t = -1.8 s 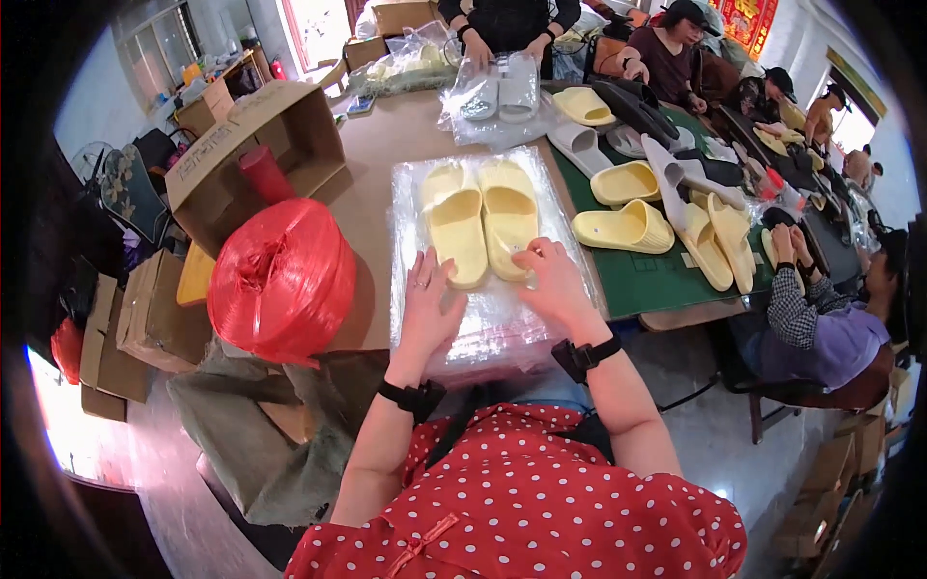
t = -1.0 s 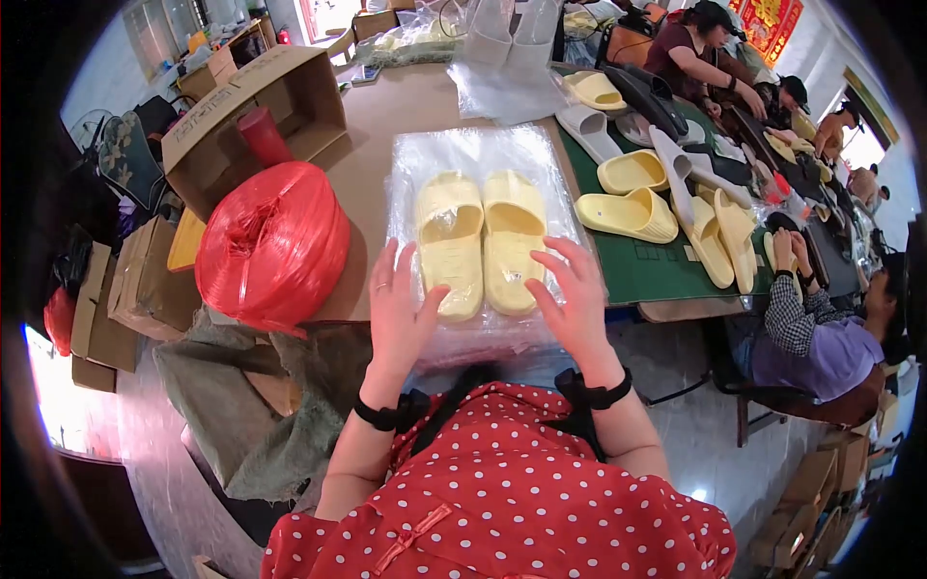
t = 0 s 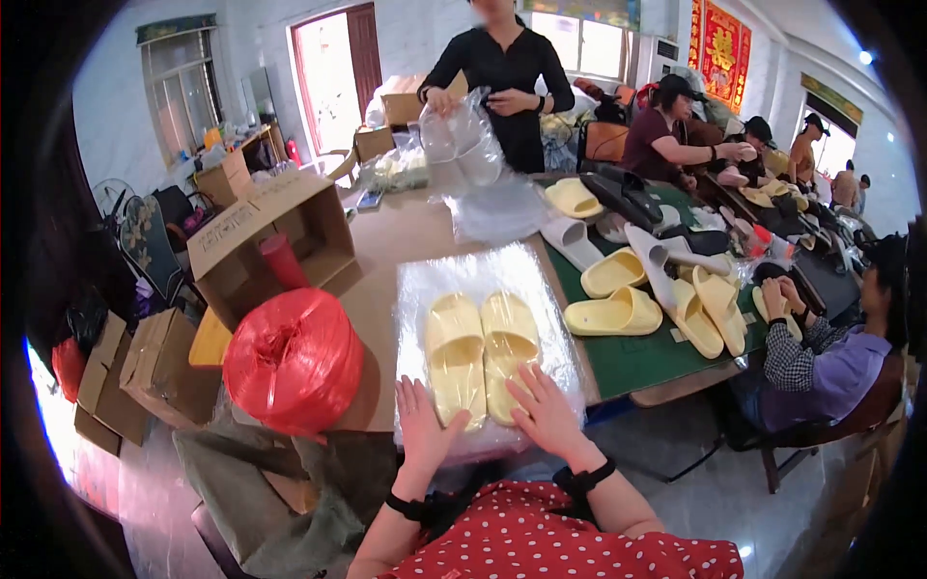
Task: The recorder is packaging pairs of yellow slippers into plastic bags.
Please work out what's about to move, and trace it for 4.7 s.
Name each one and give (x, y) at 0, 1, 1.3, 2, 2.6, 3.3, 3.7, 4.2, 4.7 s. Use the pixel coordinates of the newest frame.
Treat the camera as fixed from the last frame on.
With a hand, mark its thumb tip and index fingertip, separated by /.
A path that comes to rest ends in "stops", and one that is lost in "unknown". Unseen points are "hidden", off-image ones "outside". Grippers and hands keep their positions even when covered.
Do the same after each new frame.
pair of yellow slippers in a clear bag: (482, 355) (484, 351) (482, 352) (491, 340) (182, 456) hidden hidden hidden hidden
left hand: (464, 414)/(419, 381) (465, 412)/(433, 373) (475, 405)/(453, 373) (470, 427)/(455, 390) (221, 473)/(204, 474) (329, 417)/(300, 390) (464, 391)/(453, 355) unknown
right hand: (513, 412)/(510, 382) (517, 409)/(511, 379) (519, 408)/(512, 379) (523, 402)/(526, 378) (530, 386)/(532, 373) (514, 408)/(516, 389) (612, 298)/(622, 286) (624, 284)/(624, 285) (624, 294)/(624, 295)

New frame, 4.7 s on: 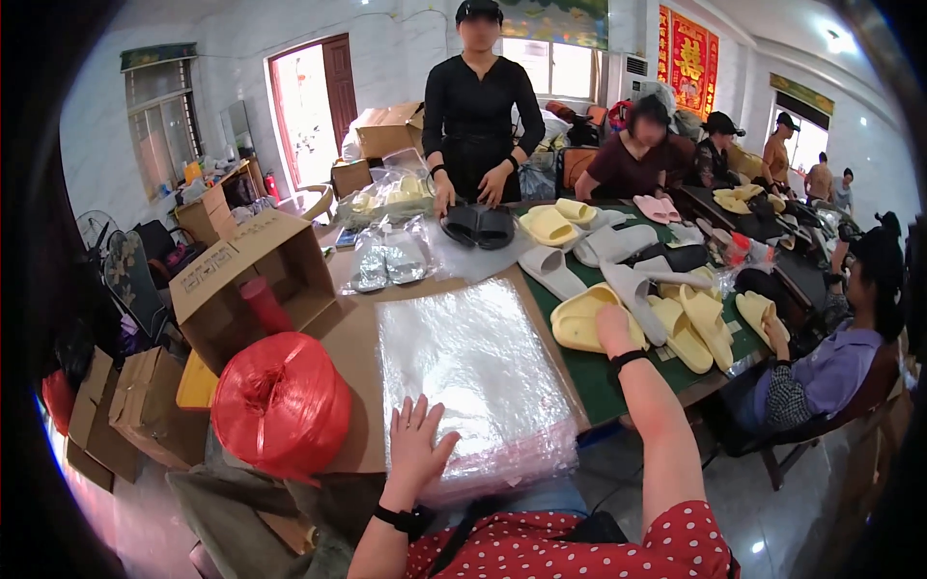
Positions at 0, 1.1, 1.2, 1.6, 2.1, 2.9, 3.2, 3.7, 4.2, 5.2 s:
pair of yellow slippers: (594, 321) (586, 346) (588, 343) (611, 312) (476, 382) (471, 390) (471, 390) (493, 380) (607, 375) (621, 388)
left hand: (457, 436)/(440, 407) (455, 434)/(438, 405) (454, 433)/(438, 404) (457, 433)/(440, 404) (450, 434)/(437, 403) (448, 434)/(435, 403) (447, 432)/(434, 404) (454, 434)/(439, 405) (464, 436)/(434, 398) (474, 464)/(468, 421)
right hand: (602, 318)/(603, 319) (573, 336)/(592, 344) (577, 336)/(593, 341) (614, 305)/(629, 315) (475, 380)/(498, 380) (468, 395)/(483, 384) (468, 387)/(482, 382) (491, 376)/(504, 381) (614, 379)/(618, 383) (619, 400)/(613, 390)

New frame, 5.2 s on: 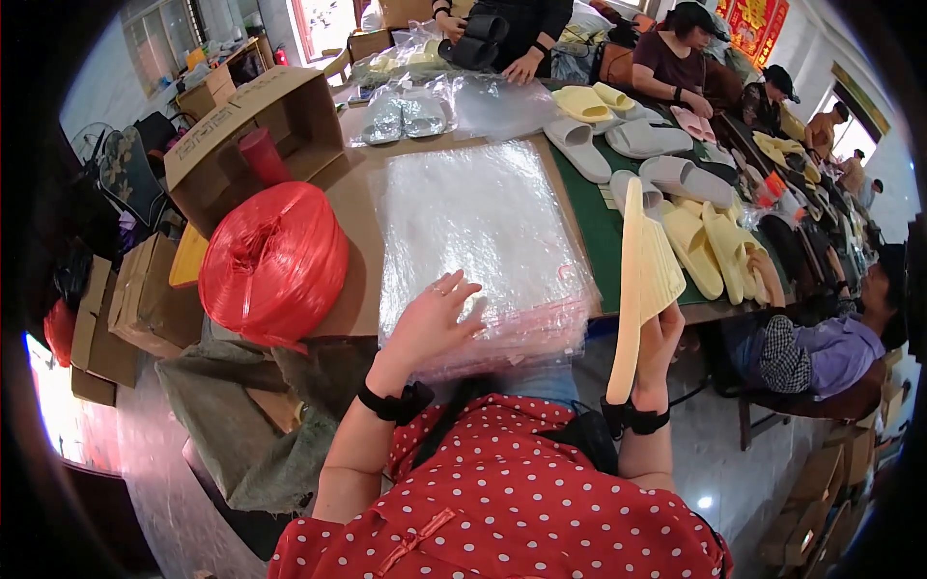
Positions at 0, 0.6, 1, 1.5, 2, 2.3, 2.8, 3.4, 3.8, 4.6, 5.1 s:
pair of yellow slippers: (645, 282) (651, 285) (596, 298) (603, 298) (530, 341) (546, 326) (476, 239) (468, 221) (473, 239) stops
left hand: (478, 335)/(478, 286) (462, 292)/(474, 296) (480, 280)/(488, 279) (484, 310)/(483, 286) (463, 262)/(472, 250) (496, 290)/(509, 272) (498, 309)/(520, 282) (421, 319)/(415, 278) (391, 323)/(391, 289) (426, 371)/(423, 322) (416, 293)/(419, 303)
right hand: (643, 293)/(637, 280) (641, 298)/(640, 280) (605, 315)/(607, 295) (606, 313)/(608, 291) (548, 348)/(565, 348) (538, 322)/(552, 324) (482, 242)/(482, 248) (469, 298)/(475, 267) (586, 307)/(577, 279) (572, 314)/(565, 308) (578, 277)/(573, 282)

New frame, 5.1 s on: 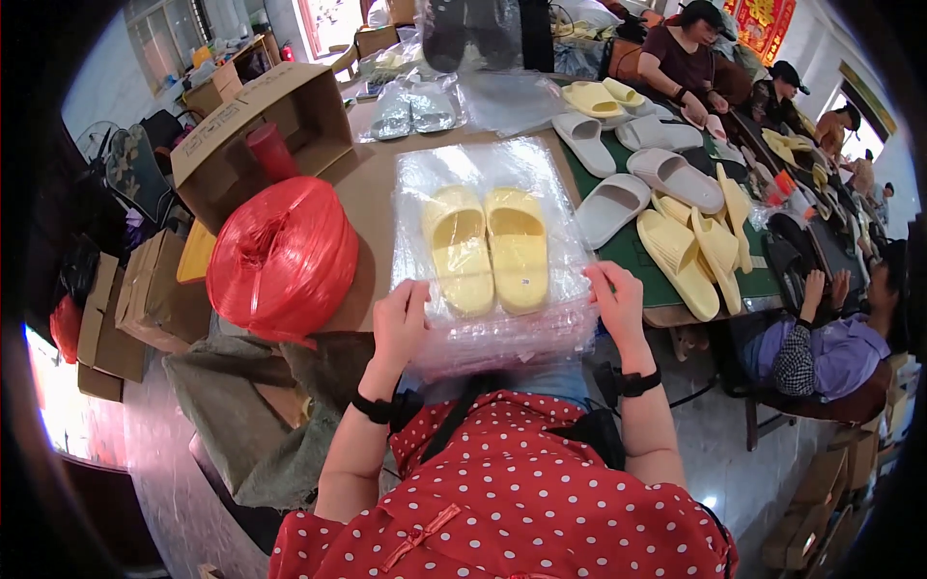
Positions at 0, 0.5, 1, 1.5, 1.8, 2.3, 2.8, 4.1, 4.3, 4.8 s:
pair of yellow slippers: (487, 249) (487, 249) (487, 249) (487, 249) (487, 249) (486, 238) (487, 239) (484, 216) (485, 208) (498, 215)
clear plastic bag: (490, 240) (492, 236) (492, 234) (490, 233) (493, 237) (489, 234) (488, 234) (484, 225) (487, 218) (500, 219)
left hand: (426, 288)/(429, 298) (422, 268)/(418, 283) (468, 299)/(464, 266) (463, 296)/(461, 265) (465, 302)/(463, 271) (469, 294)/(423, 263) (471, 293)/(429, 262) (456, 294)/(419, 248) (459, 298)/(435, 249) (481, 317)/(469, 281)
right hand: (588, 273)/(584, 278) (496, 312)/(488, 280) (483, 316)/(479, 280) (511, 283)/(527, 234) (486, 300)/(505, 259) (505, 284)/(546, 252) (516, 280)/(543, 254) (518, 284)/(548, 246) (525, 277)/(555, 240) (522, 291)/(538, 264)

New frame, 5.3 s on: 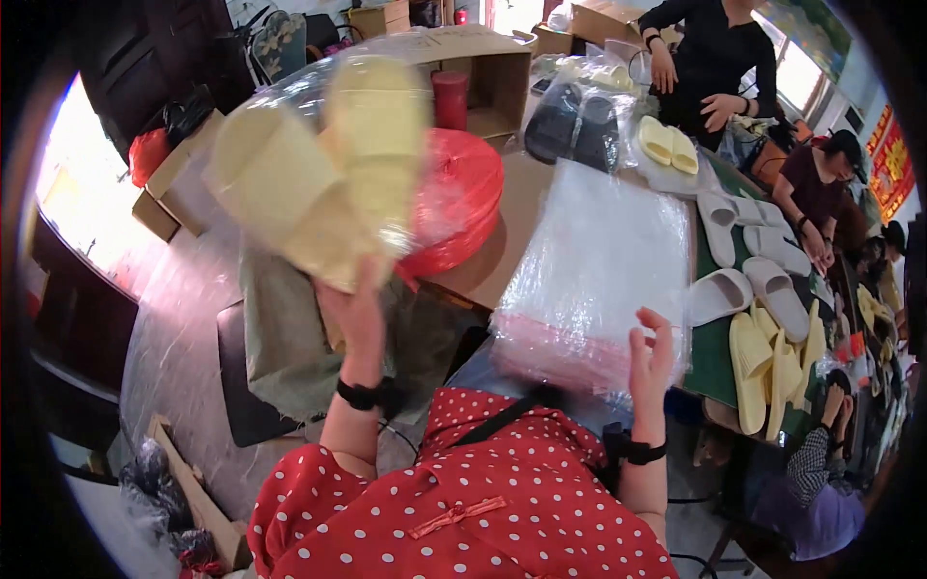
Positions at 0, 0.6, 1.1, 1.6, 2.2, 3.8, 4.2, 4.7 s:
pair of yellow slippers: (326, 174) (365, 319) (369, 310) (364, 326) (358, 348) stops
clear plastic bag: (330, 171) (365, 318) (368, 310) (364, 325) (358, 348) stops
yellow slipper: (811, 347) (811, 347) (811, 347) (811, 347) (811, 347) (651, 255) (605, 304) (612, 299)
yellow slipper: hidden hidden hidden hidden hidden (705, 319) (705, 319) (662, 274)
left hand: (367, 256)/(333, 240) (376, 341)/(377, 340) (378, 313)/(385, 319) (389, 258)/(372, 236) (567, 334)/(577, 296) (566, 329)/(575, 293) (564, 335)/(568, 300) (568, 333)/(574, 294)
right hand: (632, 332)/(645, 312) (631, 342)/(641, 336) (618, 341)/(630, 336) (617, 336)/(630, 329) (689, 343)/(699, 336) (661, 279)/(676, 244) (595, 311)/(616, 281) (655, 306)/(682, 286)

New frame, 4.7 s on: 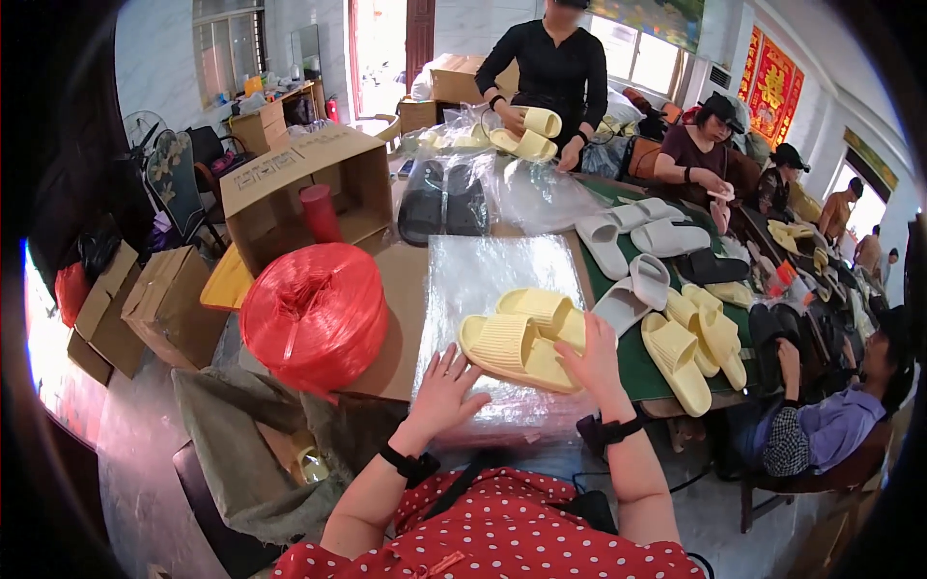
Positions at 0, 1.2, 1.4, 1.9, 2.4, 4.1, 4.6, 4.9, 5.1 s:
yellow slipper: (519, 353) (492, 379) (513, 377) (507, 372) stops
yellow slipper: (547, 318) (545, 352) (571, 340) (553, 344) (551, 352) (557, 356) stops
right hand: (559, 344)/(579, 317) (534, 365)/(541, 367) (561, 345)/(567, 351) (524, 359)/(535, 359) (516, 364)/(529, 364) stops

